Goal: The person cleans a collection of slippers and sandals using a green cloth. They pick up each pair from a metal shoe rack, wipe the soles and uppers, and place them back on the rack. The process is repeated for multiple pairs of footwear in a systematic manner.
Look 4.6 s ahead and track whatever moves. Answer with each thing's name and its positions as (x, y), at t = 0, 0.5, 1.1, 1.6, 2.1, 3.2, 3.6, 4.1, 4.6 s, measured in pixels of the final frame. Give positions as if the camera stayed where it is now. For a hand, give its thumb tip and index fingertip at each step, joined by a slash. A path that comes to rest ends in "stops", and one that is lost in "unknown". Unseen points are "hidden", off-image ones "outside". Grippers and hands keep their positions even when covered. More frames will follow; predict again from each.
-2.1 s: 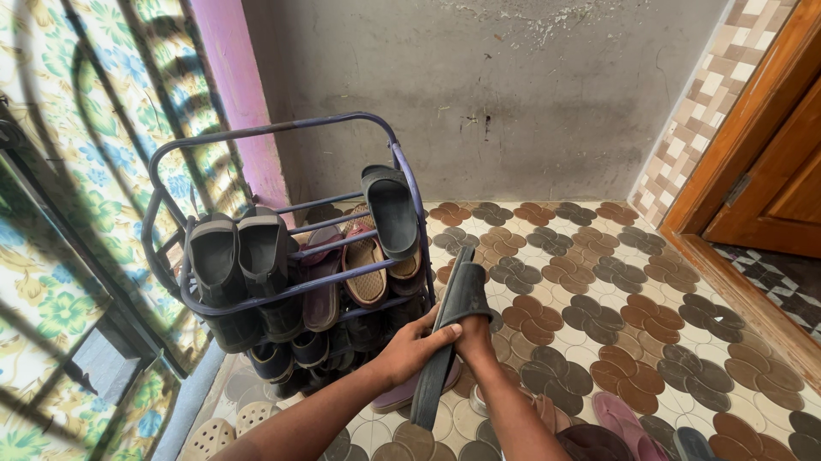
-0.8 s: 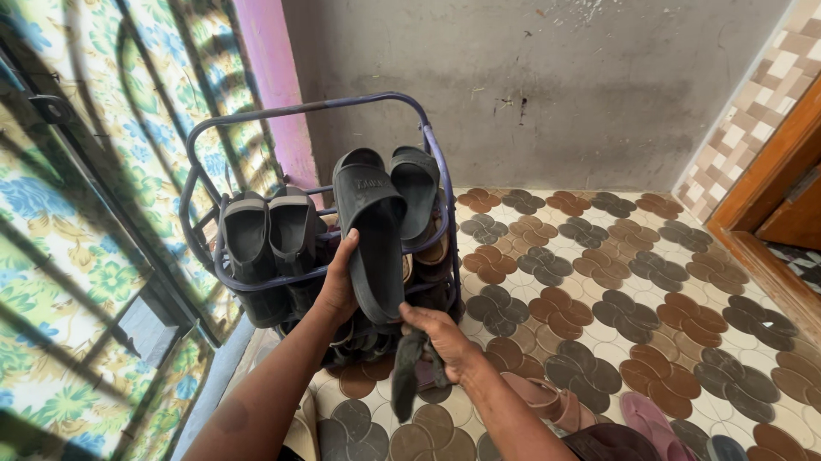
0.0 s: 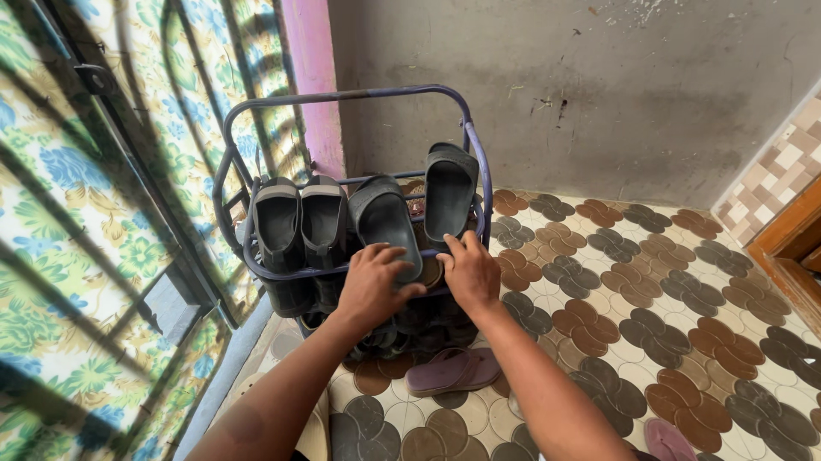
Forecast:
black slide sandal: (386, 227) (388, 219) (412, 202) stops
mauve flip-flop: (452, 373) (452, 373) (452, 373) (452, 373) (452, 373) (445, 349) (476, 338) (455, 347) (446, 382)
green cloth: hidden hidden hidden hidden (463, 408) (457, 425) hidden hidden hidden
left hand: (421, 290)/(407, 267) (416, 280)/(411, 269) (431, 264)/(428, 255) (433, 261)/(438, 235) (390, 366)/(426, 331) (381, 436)/(392, 411) (375, 436)/(380, 415) (384, 396)/(388, 388) (412, 415)/(412, 411)
right hand: (439, 255)/(447, 237) (473, 249)/(465, 246) (476, 251)/(466, 249) (466, 250)/(464, 237) (458, 373)/(458, 374) (458, 394)/(452, 382) (484, 411)/(476, 397) (472, 402)/(463, 389) (471, 430)/(458, 415)

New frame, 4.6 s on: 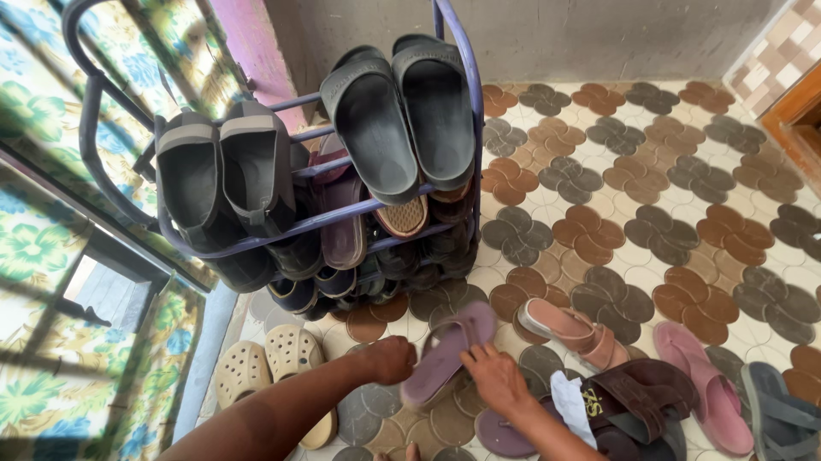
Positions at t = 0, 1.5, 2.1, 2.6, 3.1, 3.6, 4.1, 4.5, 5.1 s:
mauve flip-flop: (449, 355) (590, 390) (514, 344) (502, 307) (583, 404) outside (690, 411) (628, 394) (597, 388)
green cloth: hidden (526, 244) (529, 282) (569, 281) (587, 326) (587, 242) (628, 246) (588, 331) (604, 292)
left hand: (415, 368)/(415, 362) (492, 240)/(529, 244) (441, 206)/(478, 194) (495, 250)/(501, 237) (531, 318)/(524, 294) (551, 386)/(558, 367) (528, 338)/(526, 318) (504, 310)/(491, 288) (521, 248)/(522, 247)
right hand: (480, 372)/(465, 358) (555, 276)/(531, 233) (539, 325)/(521, 292) (591, 325)/(581, 292) (580, 329)/(580, 310) (574, 240)/(569, 229) (624, 254)/(622, 229) (618, 333)/(576, 305) (561, 350)/(553, 319)

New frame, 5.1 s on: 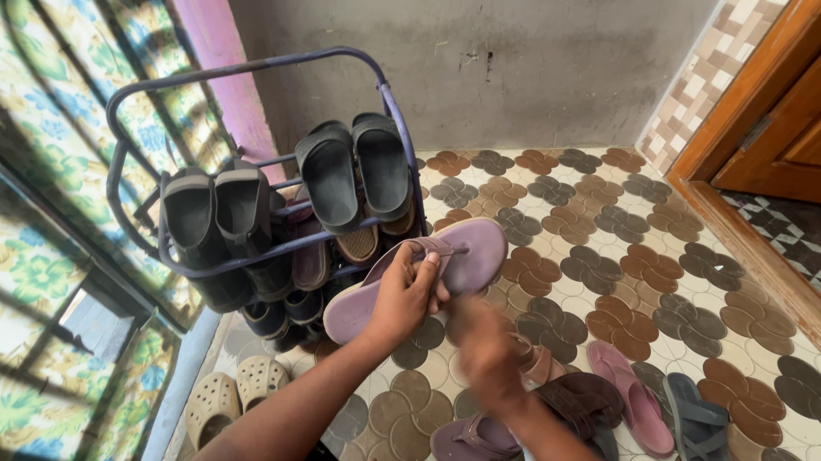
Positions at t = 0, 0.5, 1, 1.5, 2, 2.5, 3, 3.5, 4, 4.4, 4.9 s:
mauve flip-flop: (417, 278) (405, 277) (408, 277) (428, 307) (433, 318) (422, 280) (426, 302) (444, 295) (412, 331) (395, 300) (414, 294)
green cloth: (492, 283) (495, 254) (485, 249) (454, 276) (469, 307) (449, 329) (468, 335) (463, 339) (444, 301) (396, 326) (406, 294)
left hand: (435, 255)/(438, 256) (440, 265)/(440, 264) (437, 275)/(441, 275) (435, 313)/(442, 303) (434, 297)/(436, 286) (417, 288)/(422, 261) (431, 318)/(440, 277) (428, 304)/(411, 248) (399, 286)/(391, 275) (384, 277)/(391, 261) (410, 290)/(418, 264)
right hand: (467, 329)/(458, 303) (491, 281)/(484, 250) (499, 276)/(478, 251) (456, 298)/(437, 289) (489, 311)/(474, 311) (418, 320)/(439, 304) (437, 291)/(458, 285) (444, 305)/(453, 290) (427, 282)/(451, 267) (406, 350)/(406, 322) (371, 364)/(417, 288)

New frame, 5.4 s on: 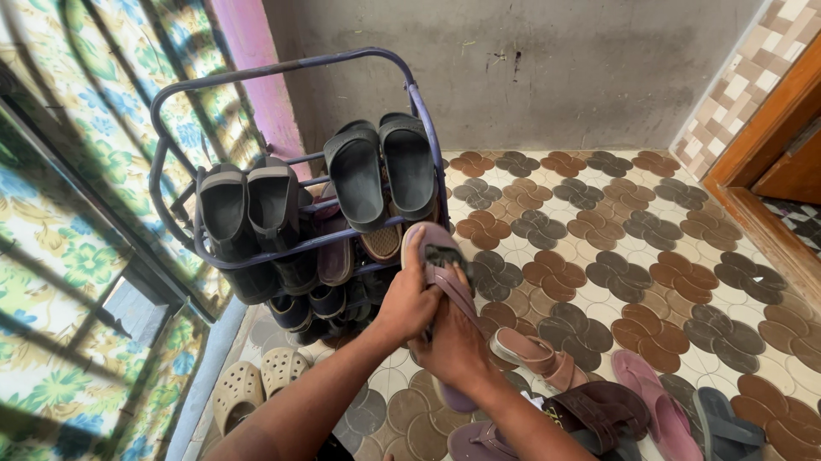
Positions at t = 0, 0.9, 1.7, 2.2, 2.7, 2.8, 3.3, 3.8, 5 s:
mauve flip-flop: (441, 301) (428, 276) (387, 265) (408, 272) (383, 268) (382, 266) (406, 289) (419, 302) (407, 289)
green cloth: (444, 262) (413, 321) (447, 313) (425, 305) (454, 320) (452, 341) (442, 265) (442, 254) (420, 327)
left hand: (435, 287)/(414, 227) (411, 276)/(418, 246) (380, 255)/(369, 221) (411, 272)/(405, 240) (374, 241)/(364, 207) (361, 240)/(351, 212) (398, 257)/(384, 233) (403, 263)/(393, 243) (405, 270)/(395, 250)
right hand: (415, 332)/(434, 269) (402, 344)/(419, 304) (452, 311)/(465, 309) (430, 320)/(427, 291) (460, 350)/(450, 335) (478, 323)/(477, 317) (496, 205)/(484, 214) (454, 241)/(449, 246) (431, 347)/(433, 315)

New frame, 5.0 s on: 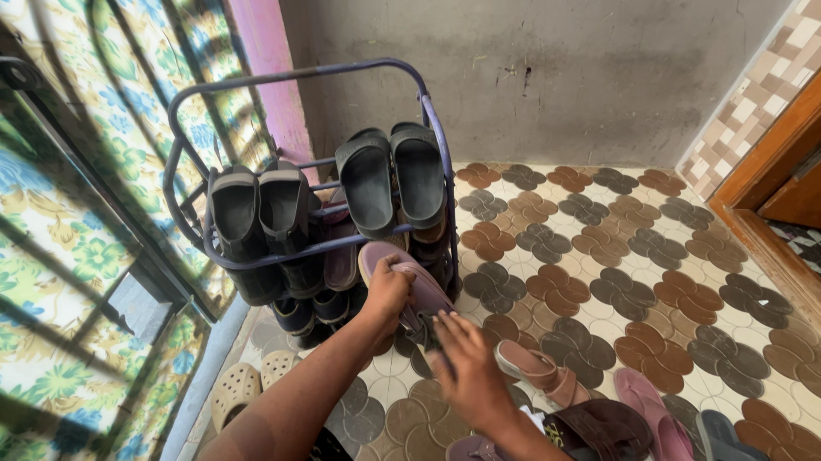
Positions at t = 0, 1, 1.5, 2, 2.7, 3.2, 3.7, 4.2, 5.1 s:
mauve flip-flop: (410, 295) (410, 280) (412, 273) (435, 297) (423, 322) (350, 262) (355, 240) (344, 172) (317, 197)
green cloth: (425, 333) (420, 325) (422, 317) (470, 308) (517, 282) (409, 319) (391, 275) (368, 194) (346, 216)
black shoe with grey band: (236, 213) (236, 213) (236, 213) (236, 213) (236, 213) (236, 213) (236, 213) (227, 205) (219, 214)
black shoe with grey band: (283, 207) (283, 207) (283, 207) (283, 207) (283, 207) (283, 207) (283, 207) (283, 207) (266, 205)
left hand: (410, 275)/(400, 255) (412, 264)/(410, 226) (408, 256)/(409, 220) (426, 297)/(433, 251) (449, 325)/(449, 301) (346, 244)/(334, 219) (353, 238)/(322, 198) (274, 247)/(266, 235) (257, 243)/(254, 230)
right hand: (434, 353)/(438, 321) (431, 345)/(422, 326) (444, 341)/(425, 315) (490, 323)/(469, 308) (535, 278)/(509, 278) (385, 316)/(406, 313) (392, 247)/(404, 262) (363, 160)/(373, 170) (327, 184)/(347, 193)

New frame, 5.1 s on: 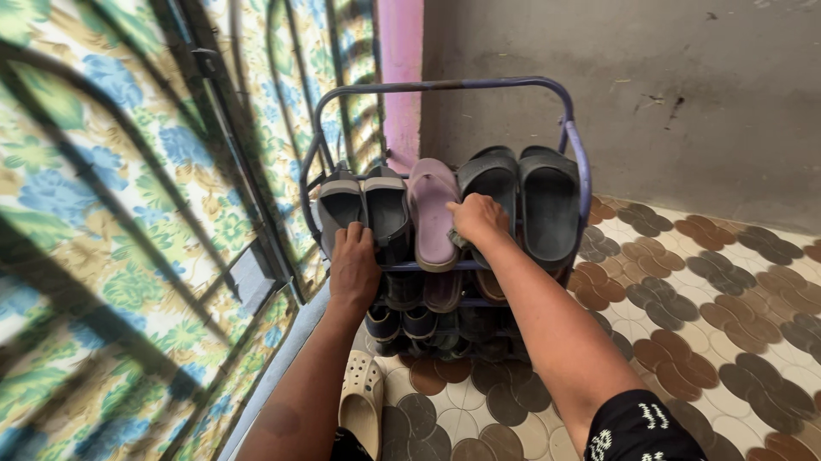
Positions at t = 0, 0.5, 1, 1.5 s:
mauve flip-flop: (435, 214) (449, 228) stops
green cloth: (458, 238) (548, 341) hidden hidden
left hand: (371, 249)/(372, 236) (501, 374)/(531, 351) (576, 448)/(616, 431) (558, 441)/(596, 421)
right hand: (447, 202)/(463, 215) (531, 312)/(545, 316) outside outside

